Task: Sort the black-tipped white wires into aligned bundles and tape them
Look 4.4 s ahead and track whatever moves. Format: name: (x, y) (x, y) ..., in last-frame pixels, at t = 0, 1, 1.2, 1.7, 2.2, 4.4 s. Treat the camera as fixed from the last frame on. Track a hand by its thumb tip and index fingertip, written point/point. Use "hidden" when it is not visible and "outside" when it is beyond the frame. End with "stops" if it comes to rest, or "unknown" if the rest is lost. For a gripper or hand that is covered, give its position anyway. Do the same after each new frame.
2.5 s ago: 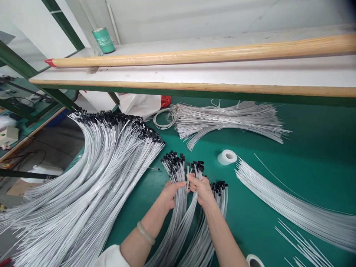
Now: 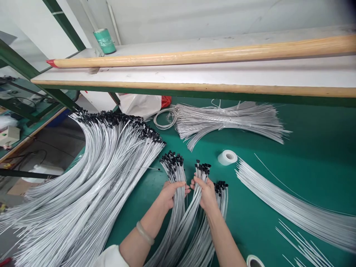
right hand: (192, 175)/(194, 174) (185, 176)/(191, 175) (186, 176)/(192, 174) (188, 177)/(194, 175) (189, 176)/(194, 173) (192, 176)/(196, 176)

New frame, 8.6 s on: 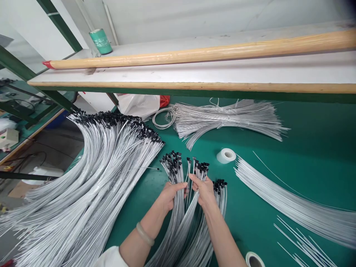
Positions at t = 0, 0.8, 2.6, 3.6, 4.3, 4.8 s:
bundle of black-tipped white wires: (177, 209) (178, 210) (168, 210) (156, 225) stops
bundle of black-tipped white wires: (190, 211) (190, 212) (191, 213) (206, 235) (193, 245) (183, 265)
left hand: (188, 183)/(185, 183) (188, 182)/(185, 185) (179, 177)/(175, 182) (214, 248)/(188, 200) (199, 257)/(196, 218) (196, 266)/(198, 241)
right hand: (189, 173)/(197, 176) (189, 171)/(194, 173) (196, 176)/(199, 174) (209, 189)/(218, 188) (210, 202)/(226, 189) (190, 232)/(185, 226)

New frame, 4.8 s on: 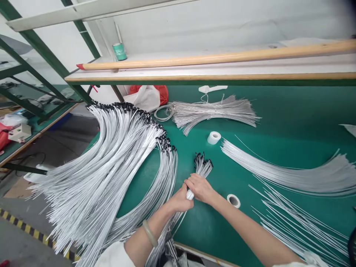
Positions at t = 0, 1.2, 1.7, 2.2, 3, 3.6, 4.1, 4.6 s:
bundle of black-tipped white wires: (184, 206) outside hidden hidden (120, 183) (151, 158) (156, 156) (152, 158)
left hand: (193, 204)/(194, 191) (167, 224)/(174, 209) (166, 218)/(169, 202) (167, 224)/(171, 203) (75, 232)/(110, 152) (153, 141)/(149, 144) (155, 138)/(147, 143) (144, 139)/(141, 144)
right hand: (188, 186)/(184, 184) (232, 262)/(226, 254) unknown

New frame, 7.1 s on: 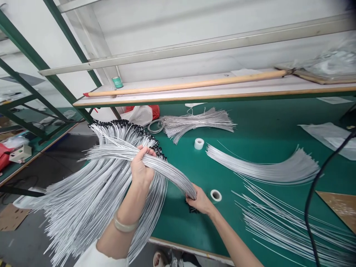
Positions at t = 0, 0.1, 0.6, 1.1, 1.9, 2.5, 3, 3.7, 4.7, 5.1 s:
bundle of black-tipped white wires: (149, 160) (149, 161) (150, 164) (152, 168) (158, 172) (154, 167) (159, 169) (154, 170) (140, 167) (127, 171)
left hand: (148, 148)/(141, 146) (148, 148)/(141, 147) (148, 150)/(141, 149) (151, 154)/(143, 150) (156, 154)/(148, 151) (157, 155)/(149, 149) (168, 156)/(161, 152) (154, 157)/(146, 154) (128, 156)/(126, 160) (113, 162)/(108, 167)
right hand: (188, 198)/(187, 193) (189, 198)/(187, 193) (192, 199)/(187, 190) (193, 205)/(190, 196) (204, 222)/(209, 197) (187, 209)/(194, 188) (190, 212)/(193, 197) (195, 207)/(193, 203) (191, 205)/(189, 203) (188, 197)/(186, 196)

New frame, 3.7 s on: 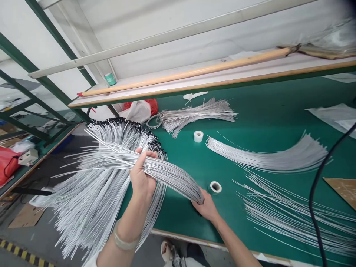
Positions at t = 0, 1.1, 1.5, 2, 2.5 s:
bundle of black-tipped white wires: (150, 165) (136, 163) (122, 168) (140, 178) (140, 175)
left hand: (146, 152)/(138, 150) (121, 152)/(119, 157) (106, 160)/(101, 165) (132, 163)/(126, 162) (131, 160)/(127, 161)
right hand: (194, 198)/(192, 195) (189, 197)/(187, 195) (186, 190)/(184, 189) (189, 193)/(189, 191) (189, 192)/(186, 181)

